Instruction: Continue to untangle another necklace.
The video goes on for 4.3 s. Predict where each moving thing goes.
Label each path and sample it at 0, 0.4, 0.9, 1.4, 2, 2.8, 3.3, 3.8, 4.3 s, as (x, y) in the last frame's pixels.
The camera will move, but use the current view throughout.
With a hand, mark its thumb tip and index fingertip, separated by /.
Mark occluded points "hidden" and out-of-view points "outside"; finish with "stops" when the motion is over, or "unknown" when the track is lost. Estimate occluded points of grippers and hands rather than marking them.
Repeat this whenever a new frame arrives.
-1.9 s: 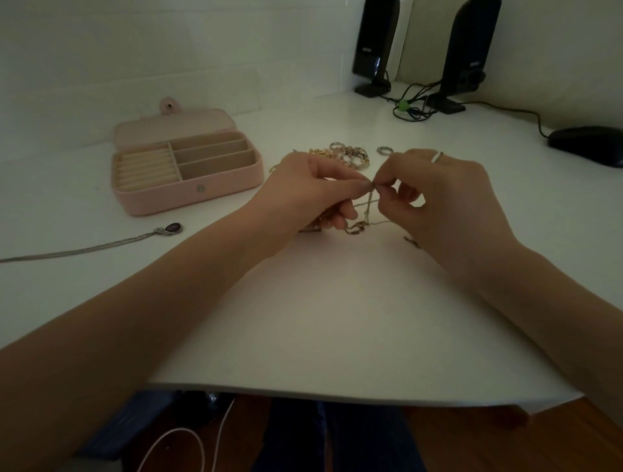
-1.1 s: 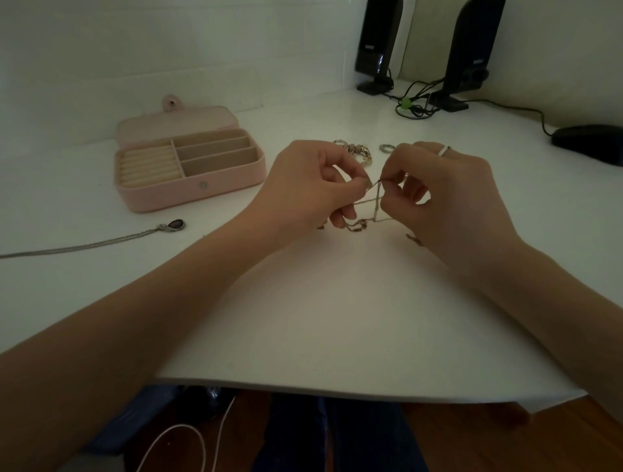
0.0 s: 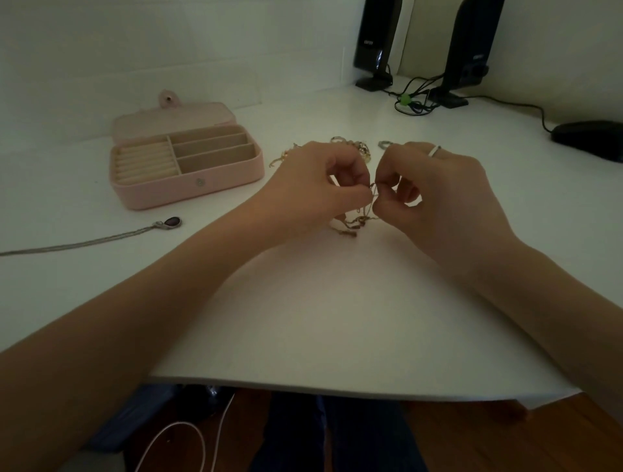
thin chain necklace with small charms: (369, 204) (372, 197) (375, 186) (361, 196) (370, 184) (382, 164) (362, 169) (380, 157) (390, 161)
left hand: (368, 191)/(368, 189) (362, 188)/(366, 190) (362, 168)/(357, 170) (369, 159)/(361, 165) (366, 140)/(359, 182) (321, 99)/(335, 161) (315, 82)/(360, 144) (307, 66)/(345, 147) (265, 46)/(329, 151)
right hand: (380, 187)/(381, 184) (389, 181)/(390, 177) (391, 175)/(392, 171) (359, 187)/(356, 190) (390, 161)/(396, 167) (391, 148)/(376, 153) (395, 164)/(367, 144) (461, 129)/(446, 120) (482, 125)/(483, 107)

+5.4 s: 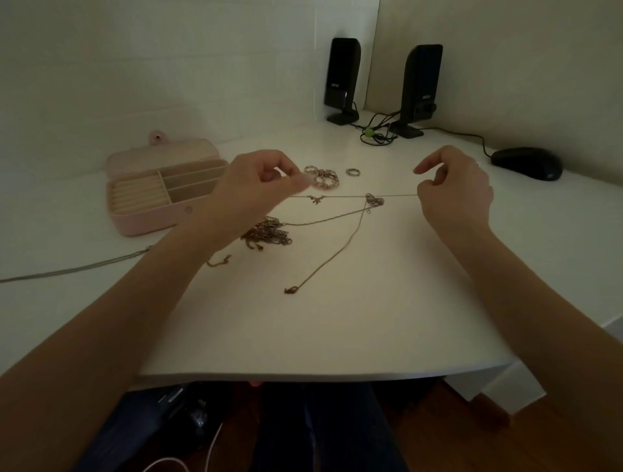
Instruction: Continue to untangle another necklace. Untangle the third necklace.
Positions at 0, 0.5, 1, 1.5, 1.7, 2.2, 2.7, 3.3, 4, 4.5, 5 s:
thin chain necklace with small charms: (355, 197) (358, 206) (361, 189) (327, 211) (329, 168) (308, 164) (302, 256) (300, 258) (358, 242) (364, 252) (366, 252)
left hand: (312, 173)/(302, 188) (301, 189)/(288, 196) (280, 163)/(280, 186) (218, 199)/(227, 213) (187, 140)/(203, 134) (156, 102)/(178, 78) (149, 285)/(149, 302) (176, 274)/(186, 292) (327, 256)/(335, 235) (332, 254)/(335, 246) (355, 242)/(348, 243)
right hand: (436, 187)/(420, 167) (429, 205)/(415, 189) (435, 172)/(437, 168) (435, 175)/(437, 171) (430, 180)/(434, 176) (427, 186)/(431, 183) (427, 185)/(429, 183) (404, 191)/(411, 191) (411, 264)/(387, 251) (421, 241)/(426, 260) (381, 250)/(390, 255)

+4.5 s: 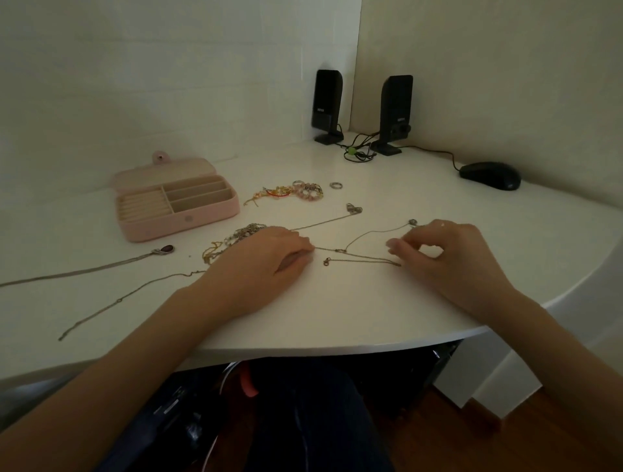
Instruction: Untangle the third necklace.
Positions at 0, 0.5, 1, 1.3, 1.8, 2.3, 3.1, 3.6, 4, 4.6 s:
thin chain necklace with small charms: (341, 250) (344, 251) (354, 248) (352, 250) (324, 231) (320, 215) (327, 210) (329, 208) (326, 211) (327, 214)
left hand: (312, 251)/(317, 246) (335, 244)/(328, 244) (332, 241)/(333, 244) (325, 236)/(325, 241) (315, 217)/(318, 222) (313, 210)/(317, 222) (310, 212)/(321, 214) (293, 216)/(295, 230) (290, 230)/(293, 241) (324, 215)/(303, 225)
right hand: (386, 239)/(394, 256) (356, 249)/(364, 253) (392, 207)/(394, 213) (387, 222)/(395, 224) (327, 242)/(328, 240) (330, 217)/(321, 204) (337, 205)/(333, 194) (359, 189)/(352, 176) (351, 189)/(346, 178) (336, 201)/(338, 185)

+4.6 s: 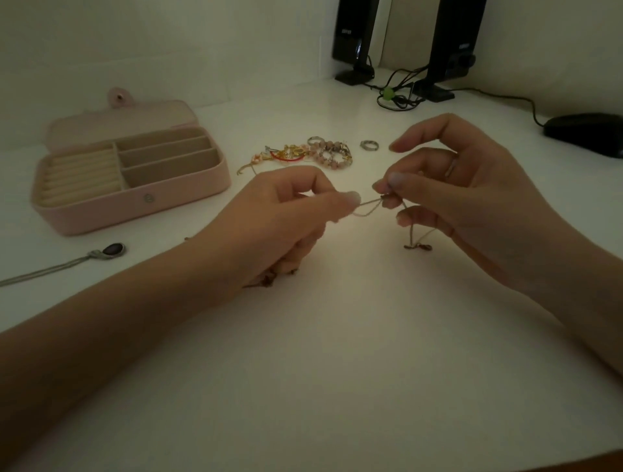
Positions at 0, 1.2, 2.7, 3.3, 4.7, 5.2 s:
thin chain necklace with small charms: (373, 203) (375, 210) (366, 217) (372, 204) (373, 219) (362, 215)
left hand: (372, 209)/(333, 226) (333, 205)/(333, 231) (340, 207)/(340, 235) (335, 202)/(334, 229) (349, 212)/(338, 245) (329, 203)/(321, 233)
right hand: (387, 179)/(391, 152) (401, 197)/(392, 212) (373, 218)/(365, 184) (397, 192)/(394, 209) (414, 167)/(367, 210) (382, 225)/(371, 228)

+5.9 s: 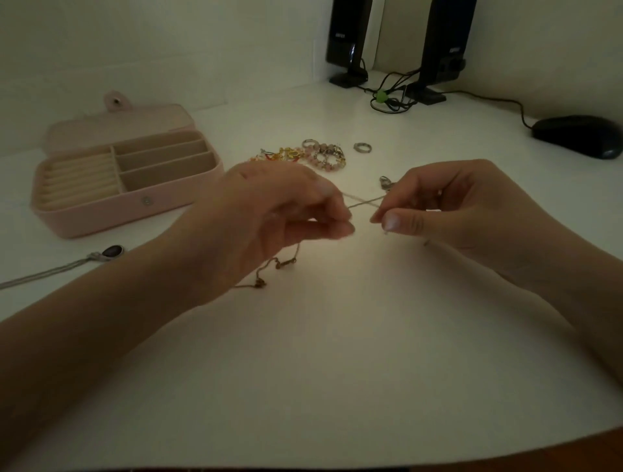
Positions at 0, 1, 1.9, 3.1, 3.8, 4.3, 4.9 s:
thin chain necklace with small charms: (360, 200) (346, 243) (360, 249) (372, 233) (352, 225) (360, 223) (362, 197)
left hand: (325, 201)/(343, 225) (357, 222)/(337, 211) (360, 242)/(357, 250) (364, 233)/(366, 236) (341, 200)/(344, 228) (358, 239)/(345, 250) (374, 215)/(355, 243)
right hand: (377, 233)/(375, 223) (363, 239)/(358, 242) (360, 240)/(349, 251) (368, 201)/(373, 221) (372, 236)/(360, 240) (386, 197)/(385, 222) (426, 150)/(414, 174)

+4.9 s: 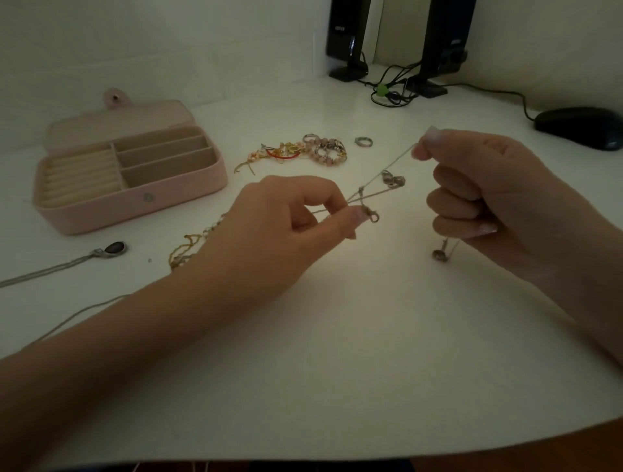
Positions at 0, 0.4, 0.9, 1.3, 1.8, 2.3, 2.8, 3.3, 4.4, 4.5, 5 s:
thin chain necklace with small charms: (365, 190) (364, 178) (359, 201) (361, 207) (362, 203) (359, 214) (356, 213) (342, 210) (358, 203) (353, 202) (350, 200)
left hand: (377, 208)/(357, 236) (350, 181)/(365, 207) (347, 183)/(364, 213) (351, 196)/(361, 234) (358, 204)/(370, 241) (340, 193)/(361, 217) (335, 204)/(357, 217) (335, 189)/(345, 194) (347, 196)/(346, 186) (342, 189)/(336, 180) (347, 177)/(323, 176)
right hand: (430, 142)/(417, 166) (405, 154)/(409, 178) (373, 193)/(365, 193) (360, 213)/(356, 203) (371, 211)/(375, 203) (367, 215)/(349, 208) (370, 205)/(375, 194) (359, 228)/(343, 218) (367, 204)/(361, 163) (366, 212)/(359, 170) (359, 223)/(351, 198)

